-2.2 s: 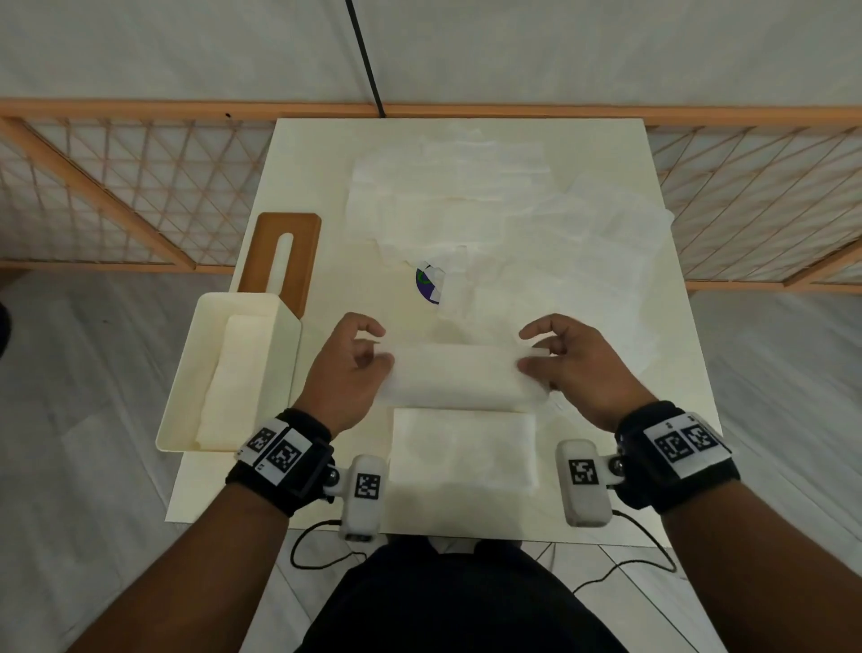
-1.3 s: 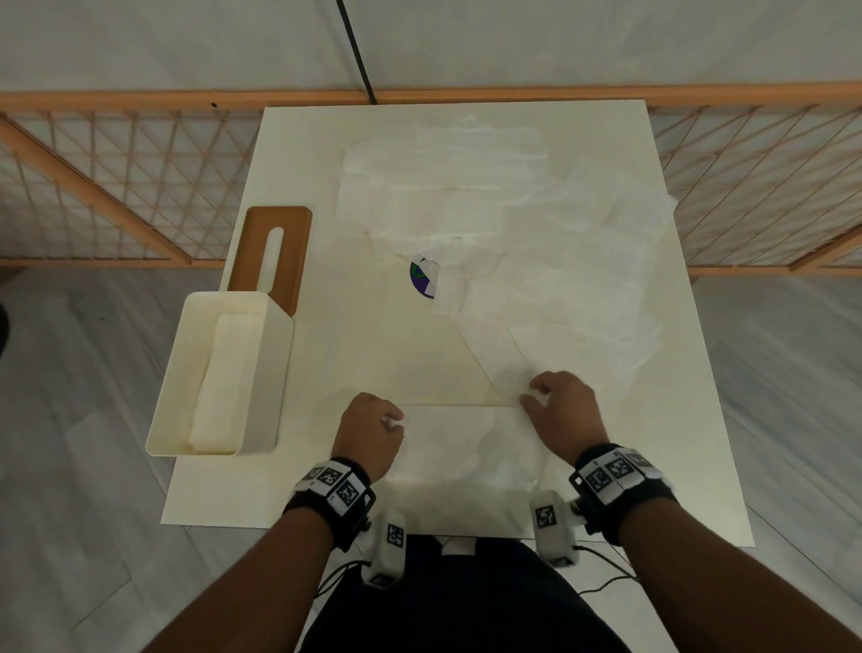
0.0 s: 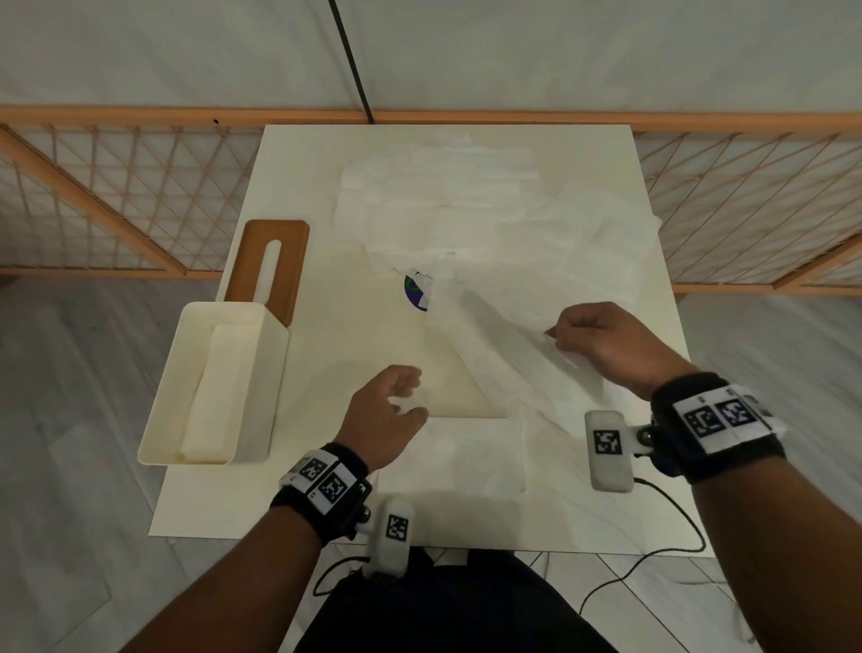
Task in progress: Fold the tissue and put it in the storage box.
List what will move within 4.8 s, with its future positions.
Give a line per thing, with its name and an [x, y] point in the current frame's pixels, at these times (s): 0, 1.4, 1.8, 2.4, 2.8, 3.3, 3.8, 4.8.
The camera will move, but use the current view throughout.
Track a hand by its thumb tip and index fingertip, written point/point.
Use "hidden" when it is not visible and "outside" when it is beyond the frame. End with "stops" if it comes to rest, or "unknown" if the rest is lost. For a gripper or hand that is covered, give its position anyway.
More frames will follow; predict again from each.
white tissue: [525, 347] [452, 395] [446, 391] [448, 380] [450, 427] [450, 456] stops
left hand: [422, 409]/[421, 374] [393, 373]/[397, 355] [376, 373]/[383, 352] [386, 378]/[384, 373] [381, 394]/[377, 390] [392, 431]/[396, 425] [385, 436]/[391, 431] [400, 409]/[393, 370]
right hand: [558, 339]/[574, 356] [500, 383]/[497, 350] [502, 368]/[497, 352] [511, 369]/[512, 365] [508, 397]/[513, 384] [506, 425]/[510, 414] [506, 413]/[512, 405] [537, 316]/[544, 326]

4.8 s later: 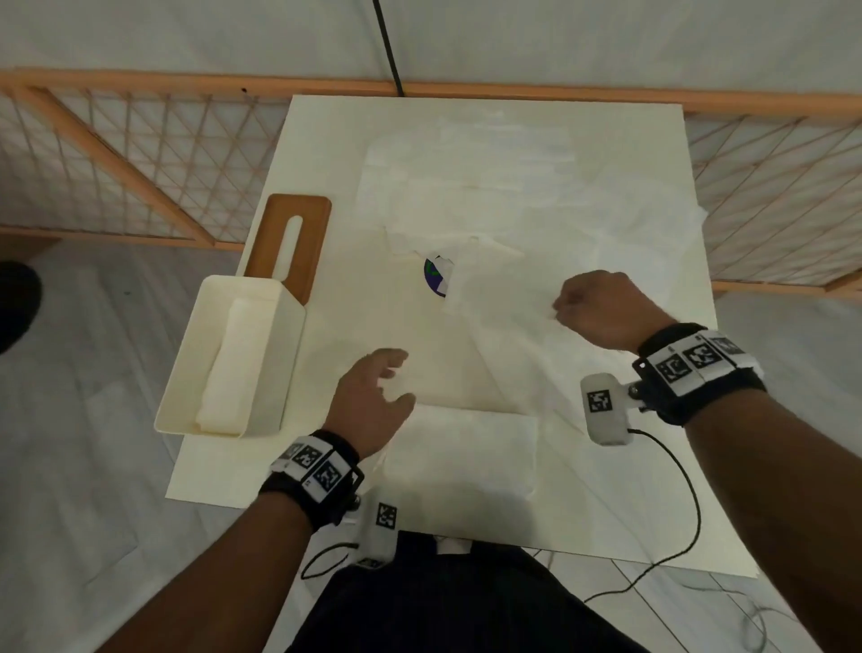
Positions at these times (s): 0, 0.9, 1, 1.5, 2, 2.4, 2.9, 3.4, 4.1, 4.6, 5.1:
white tissue: [523, 307] [468, 364] [464, 372] [465, 385] [450, 459] [454, 459] stops
white tissue: hidden hidden hidden hidden hidden hidden [579, 356] [577, 362] [551, 340] [545, 305] [488, 338]
left hand: [411, 395]/[406, 355] [427, 350]/[423, 318] [422, 356]/[422, 327] [410, 360]/[416, 355] [404, 414]/[399, 400] [402, 416]/[392, 404] [392, 397]/[387, 390] [407, 392]/[403, 386] [396, 393]/[394, 388] [447, 336]/[426, 249] [423, 324]/[417, 289]
right hand: [560, 310]/[567, 321] [514, 358]/[520, 308] [514, 352]/[519, 318] [530, 371]/[532, 371] [517, 425]/[521, 413] [514, 430]/[524, 415] [582, 394]/[585, 395] [601, 381]/[594, 392] [579, 337]/[573, 343] [592, 290]/[598, 297] [565, 297]/[573, 267]

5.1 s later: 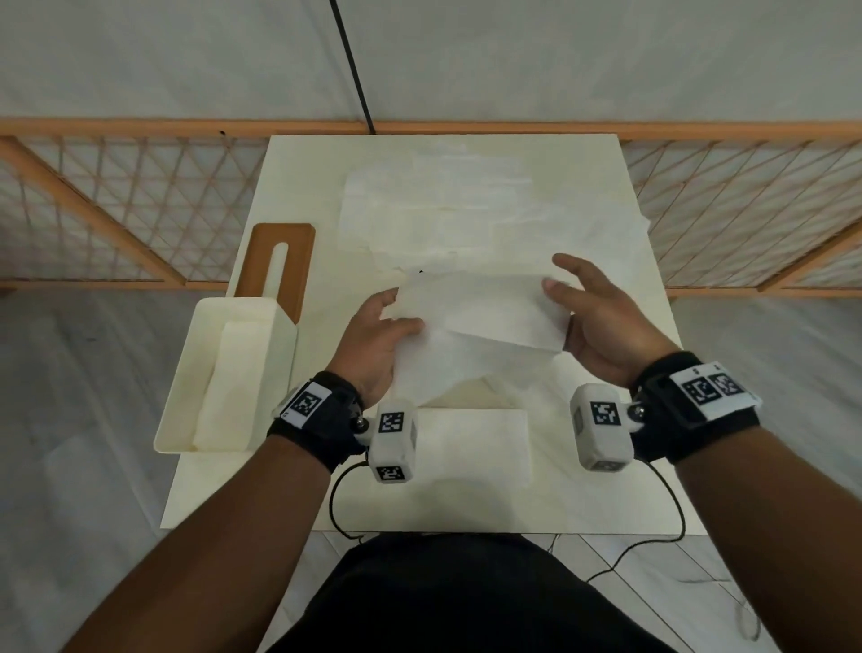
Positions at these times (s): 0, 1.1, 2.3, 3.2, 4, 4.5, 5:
white tissue: [478, 330] [457, 391] [460, 442] [460, 442] [460, 442] [460, 442] hidden
white tissue: hidden hidden [540, 331] [557, 319] [475, 348] [462, 352] [453, 441]
left hand: [418, 322]/[410, 292] [391, 375]/[398, 375] [397, 398]/[390, 397] [482, 349]/[468, 263] [427, 327]/[421, 290] [400, 348]/[400, 348] [398, 411]/[393, 410]
right hand: [543, 285]/[546, 261] [523, 400]/[527, 372] [561, 332]/[561, 317] [557, 306]/[561, 311] [529, 337]/[531, 308] [521, 349]/[519, 353] [505, 416]/[505, 407]

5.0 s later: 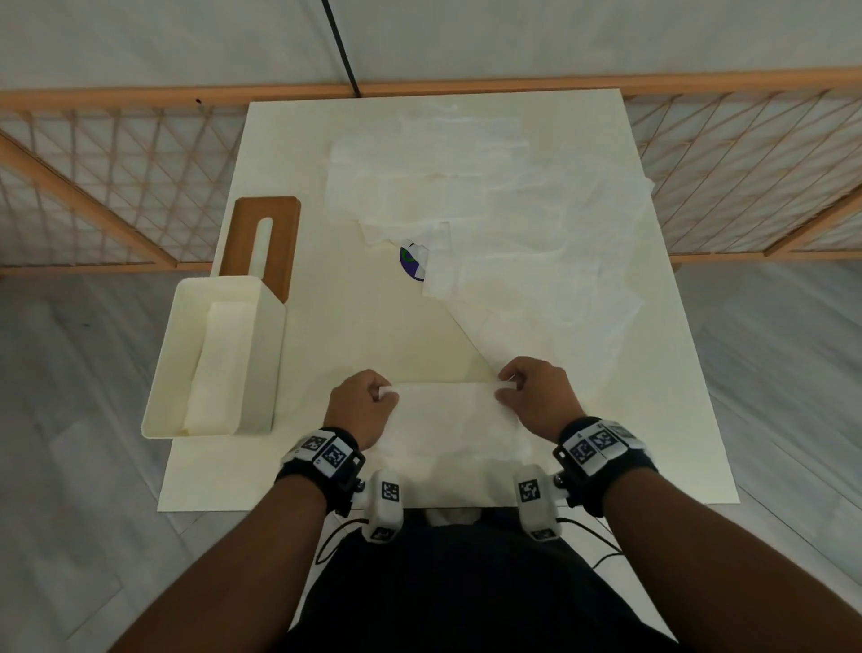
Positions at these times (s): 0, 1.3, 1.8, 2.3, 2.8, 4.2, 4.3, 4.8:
white tissue: hidden [499, 264] [495, 262] [454, 312] [442, 335] [452, 416] stops
left hand: [392, 390]/[387, 389] [415, 340]/[403, 295] [440, 278]/[439, 269] [392, 291]/[366, 235] [359, 304]/[370, 267] [396, 390]/[389, 385] [393, 383]/[382, 378] [380, 367]/[375, 369]
right hand: [502, 392]/[502, 382] [529, 268]/[534, 280] [577, 210]/[542, 240] [505, 321]/[508, 264] [511, 319]/[508, 290] [506, 380]/[511, 378] [513, 357]/[519, 350] [547, 295]/[542, 299]

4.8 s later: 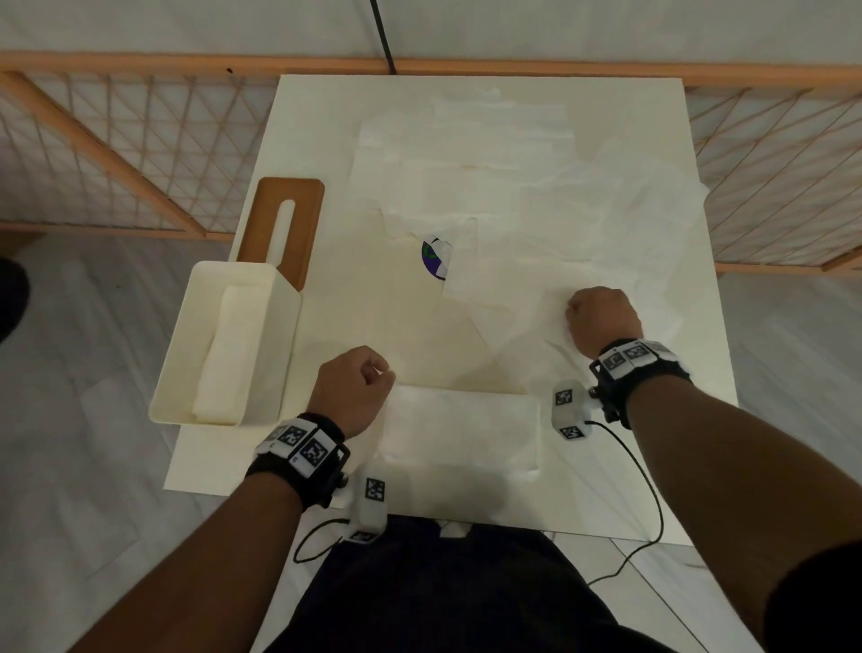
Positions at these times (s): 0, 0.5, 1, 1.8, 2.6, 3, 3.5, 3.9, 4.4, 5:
white tissue: [545, 307] [533, 304] [508, 304] [475, 349] [462, 433] stops
white tissue: hidden hidden hidden hidden [579, 327] [579, 327] [560, 307] [539, 323] [483, 332] [470, 334]
left hand: [389, 371]/[385, 372] [454, 353]/[440, 280] [460, 294]/[459, 266] [419, 319]/[417, 312] [404, 400]/[398, 391] [404, 393]/[390, 381] [402, 369]/[397, 357] [480, 324]/[488, 280] [429, 298]/[382, 234] [412, 307]/[413, 301]
right hand: [575, 307]/[568, 310] [567, 313]/[579, 326] [586, 294]/[580, 265] [544, 323]/[540, 322] [522, 406]/[522, 397] [545, 371]/[555, 354] [583, 337]/[576, 341] [579, 321]/[580, 321] [551, 336]/[592, 260] [541, 315]/[541, 309]

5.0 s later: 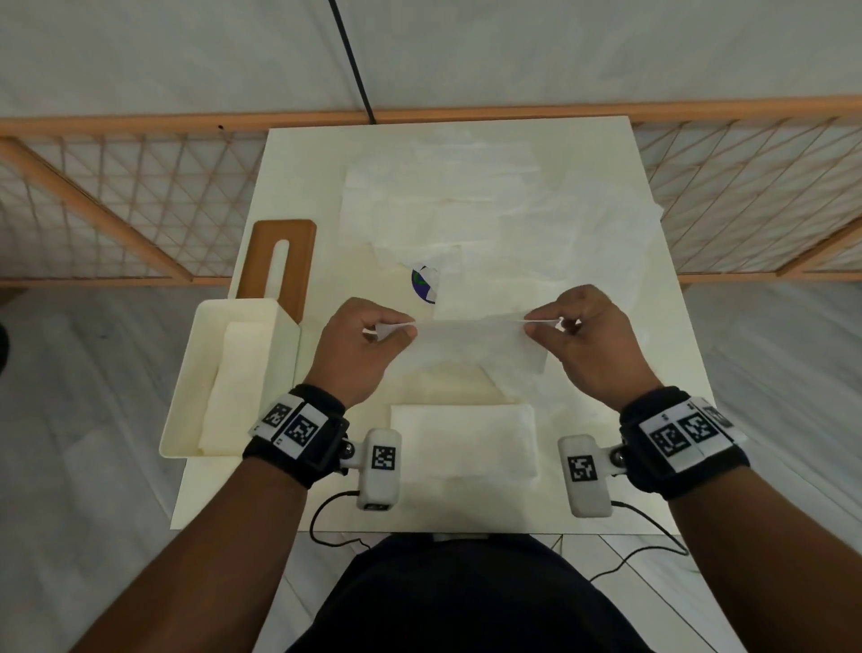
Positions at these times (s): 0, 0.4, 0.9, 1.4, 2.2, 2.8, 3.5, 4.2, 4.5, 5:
white tissue: [467, 345] [467, 370] [460, 442] [462, 442] [470, 448] [470, 448] [470, 448] hidden hidden hidden
white tissue: hidden hidden [564, 354] [564, 354] [548, 341] [482, 343] [466, 363] [461, 446] stops
left hand: [411, 327]/[412, 320] [391, 337]/[394, 326] [406, 427]/[407, 409] [409, 434]/[405, 422] [453, 382]/[449, 307] [437, 338]/[398, 285] [408, 344]/[411, 337] [405, 418]/[399, 403] [400, 414]/[393, 402] [387, 401]/[378, 395]
right hand: [528, 325]/[527, 319] [532, 346]/[540, 328] [513, 431]/[511, 414] [517, 410]/[519, 396] [588, 349]/[593, 349] [539, 357]/[567, 290] [531, 344]/[530, 342] [512, 423]/[515, 405] [516, 420]/[519, 403] [527, 385]/[525, 363]

